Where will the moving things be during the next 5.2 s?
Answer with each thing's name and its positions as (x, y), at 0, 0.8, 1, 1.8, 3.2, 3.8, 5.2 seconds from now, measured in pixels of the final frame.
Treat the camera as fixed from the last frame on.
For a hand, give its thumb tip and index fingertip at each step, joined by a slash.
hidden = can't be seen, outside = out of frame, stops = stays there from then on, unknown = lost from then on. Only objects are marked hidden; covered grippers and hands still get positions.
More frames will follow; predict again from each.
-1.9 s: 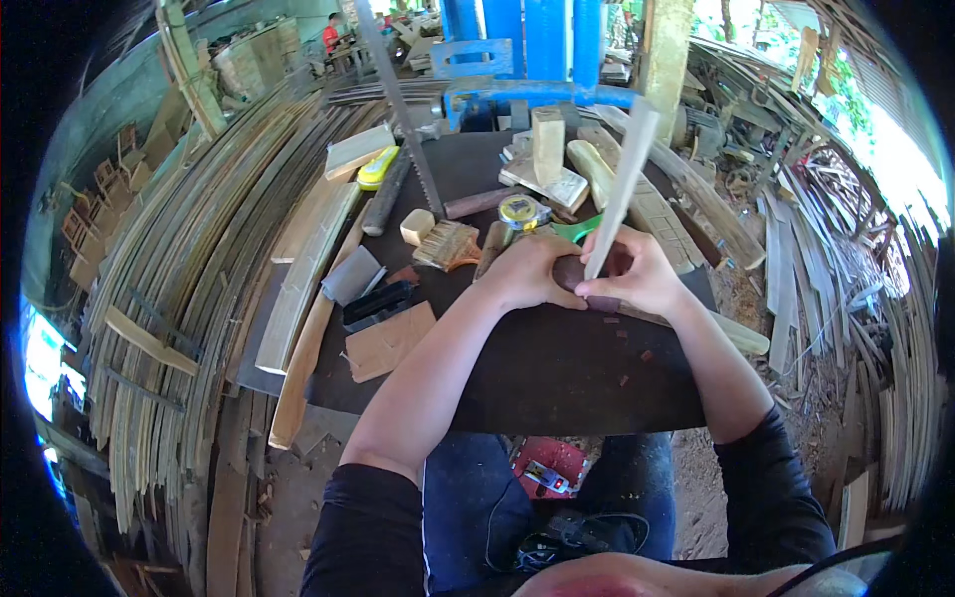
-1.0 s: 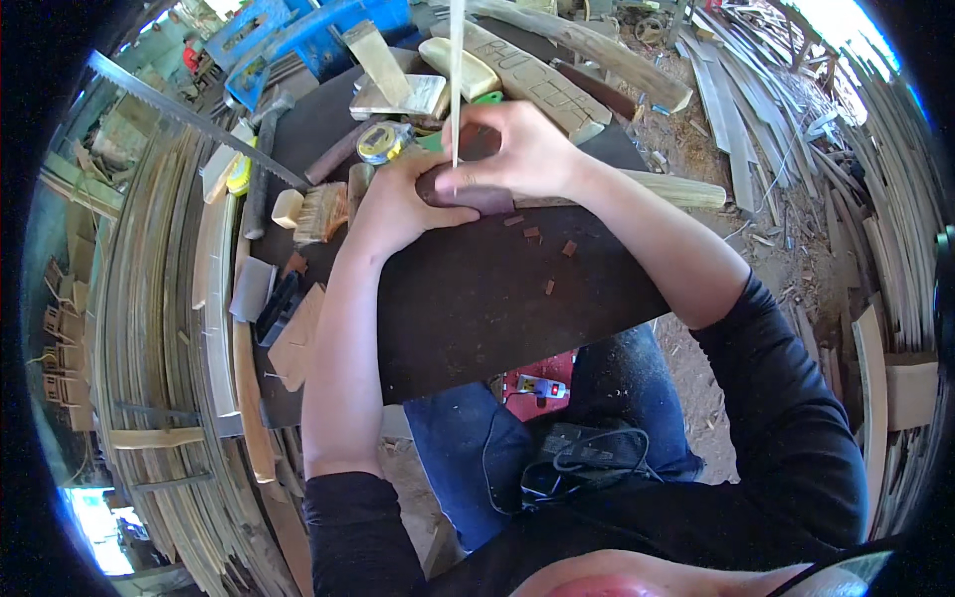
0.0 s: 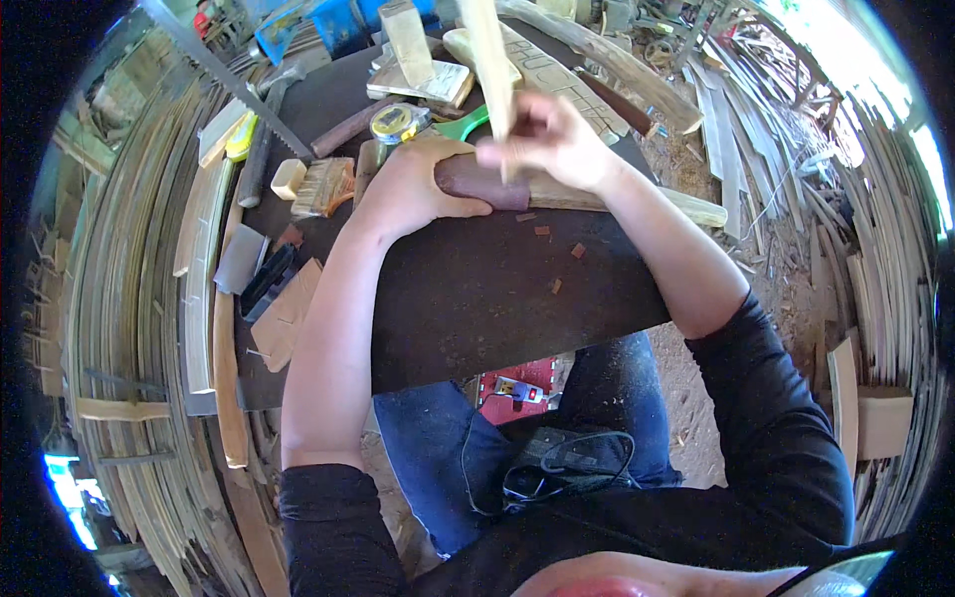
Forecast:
flat tapered wooden slat: (491, 67) (588, 74) (559, 68) (549, 65) (535, 64) (541, 52) (513, 71)
left hand: (481, 209)/(474, 157) (484, 208)/(475, 158) (484, 206)/(479, 157) (486, 206)/(482, 159) (492, 208)/(481, 163) (509, 206)/(483, 159) (496, 211)/(480, 159)
right hand: (480, 160)/(489, 141) (490, 133)/(482, 130) (495, 134)/(487, 134) (507, 131)/(497, 131) (504, 146)/(495, 140) (503, 142)/(500, 141) (493, 161)/(485, 166)

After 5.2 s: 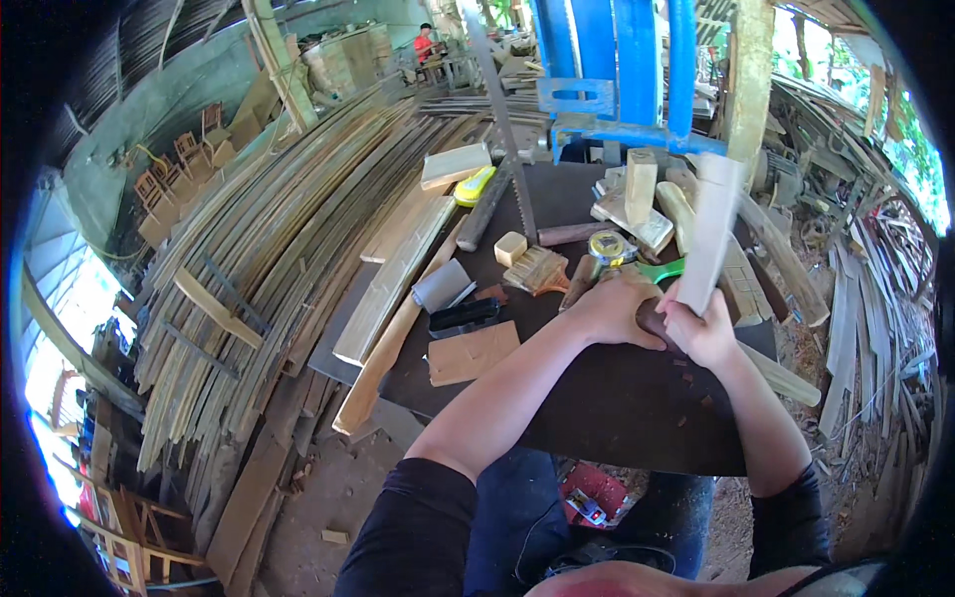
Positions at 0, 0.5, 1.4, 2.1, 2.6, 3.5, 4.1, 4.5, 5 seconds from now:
flat tapered wooden slat: (707, 243) (720, 250) (724, 256) (735, 241) (746, 248) (733, 240) (749, 248) (739, 247) (733, 242)
right hand: (671, 309)/(664, 312) (669, 302)/(665, 296) (679, 313)/(675, 301) (686, 289)/(692, 282) (687, 287)/(693, 281) (687, 289)/(695, 279) (675, 282)/(695, 282) (662, 291)/(689, 287) (658, 297)/(686, 287)

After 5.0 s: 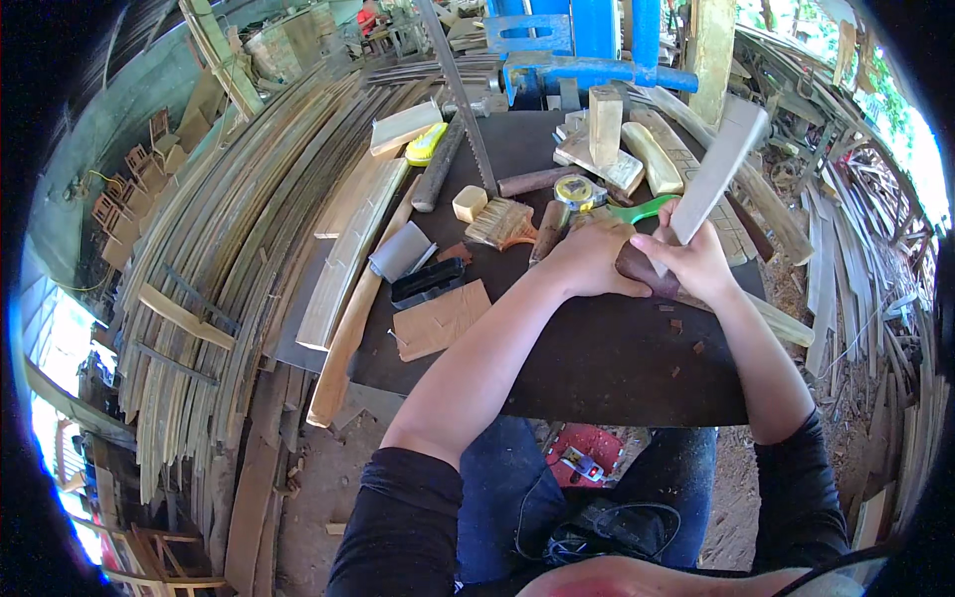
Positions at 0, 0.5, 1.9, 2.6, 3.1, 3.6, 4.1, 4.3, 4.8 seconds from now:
flat tapered wooden slat: (712, 179) (714, 183) (710, 183) (702, 176) (660, 160) (693, 177) (679, 168) (654, 167) (644, 158)
wooden stick wrapped with sandpaper: (698, 300) (700, 301) (695, 296) (690, 298) (678, 299) (691, 299) (687, 298) (680, 297) (679, 300)
left hand: (642, 295)/(632, 242) (640, 294)/(630, 239) (635, 290)/(634, 231) (632, 292)/(633, 239) (621, 287)/(627, 232) (629, 295)/(631, 245) (625, 293)/(626, 249) (624, 293)/(618, 255) (622, 291)/(619, 246)
right hand: (636, 240)/(664, 229) (638, 243)/(665, 227) (638, 225)/(664, 220) (632, 224)/(655, 226) (618, 229)/(646, 229) (622, 243)/(655, 232) (621, 245)/(658, 232) (610, 256)/(644, 231) (628, 251)/(642, 230)

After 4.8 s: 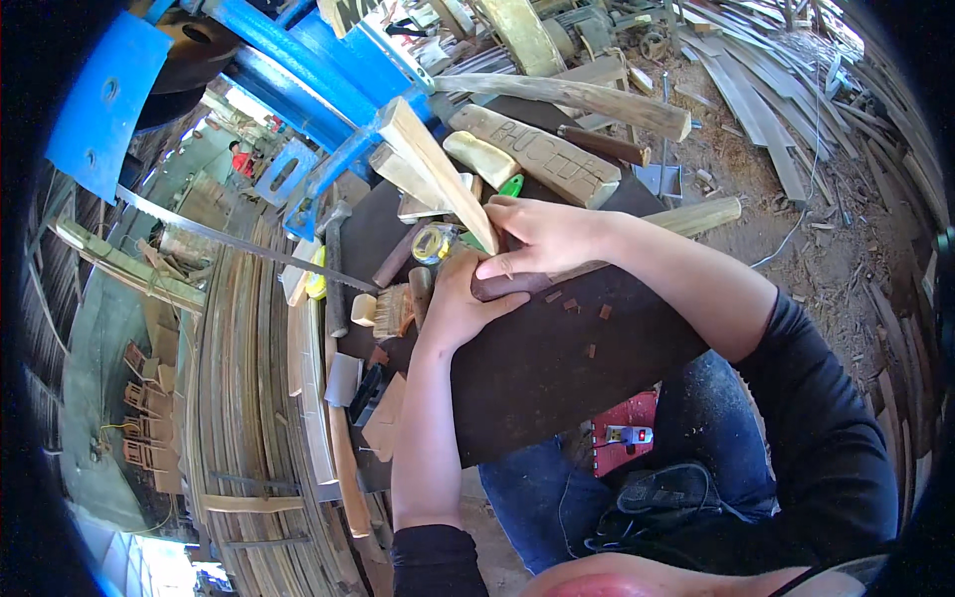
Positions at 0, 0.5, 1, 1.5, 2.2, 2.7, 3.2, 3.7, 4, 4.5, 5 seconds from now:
flat tapered wooden slat: (445, 182) (425, 232) (438, 191) (440, 197) (443, 190) (473, 167) (471, 167) (442, 182) (446, 178) (439, 183) (430, 192)
right hand: (481, 276)/(496, 236) (500, 292)/(492, 254) (497, 275)/(497, 240) (498, 281)/(499, 246) (496, 272)/(493, 230) (496, 267)/(497, 230) (496, 262)/(490, 231) (490, 277)/(478, 232) (485, 278)/(472, 234) (483, 276)/(465, 227) (486, 276)/(465, 227)

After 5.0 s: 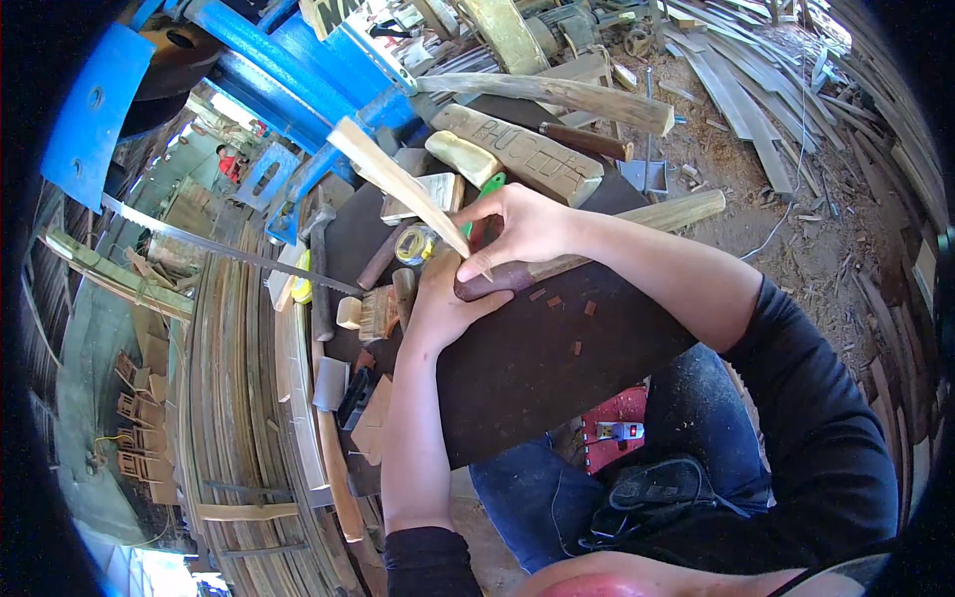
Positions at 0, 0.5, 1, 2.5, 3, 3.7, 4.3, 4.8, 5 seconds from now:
flat tapered wooden slat: (410, 194) (433, 179) (447, 168) (446, 225) (513, 255) (479, 241) (480, 221) (529, 275) (485, 224)
wooden stick wrapped with sandpaper: (564, 260) (564, 260) (566, 258) (556, 261) (571, 237) (575, 246) (580, 237) stops
left hand: (504, 298)/(477, 242) (507, 295)/(478, 261) (505, 295)/(477, 253) (497, 307)/(481, 259) (506, 299)/(486, 254) (501, 300)/(487, 262) (503, 297)/(486, 250) (505, 302)/(491, 260) (506, 298)/(487, 252)
right hand: (468, 277)/(446, 229) (469, 273)/(449, 230) (468, 269)/(450, 231) (503, 263)/(509, 236) (574, 288)/(528, 244) (519, 262)/(477, 221) (497, 241)/(461, 199) (579, 311)/(535, 261) (507, 243)/(478, 203)

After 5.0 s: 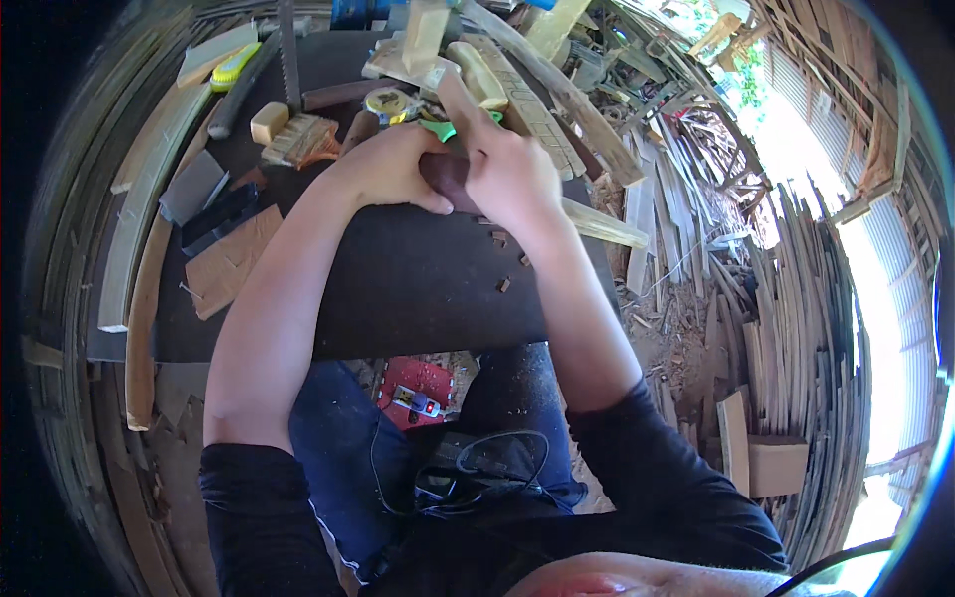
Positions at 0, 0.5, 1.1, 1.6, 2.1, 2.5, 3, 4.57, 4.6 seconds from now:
flat tapered wooden slat: (477, 137) (489, 174) (484, 164) (469, 125) (452, 114) (464, 152) (497, 231) (485, 211) (483, 208)
left hand: (438, 210)/(444, 161) (437, 210)/(445, 165) (437, 218)/(447, 174) (435, 218)/(442, 169) (434, 216)/(439, 176) (435, 218)/(435, 178) (442, 216)/(447, 179) (434, 210)/(434, 180) (433, 211)/(434, 181)
right hand: (484, 165)/(484, 118) (502, 215)/(505, 158) (491, 204)/(495, 148) (460, 148)/(478, 104) (449, 148)/(471, 100) (467, 202)/(482, 138) (542, 312)/(517, 256) (477, 268)/(482, 226) (475, 267)/(481, 226)

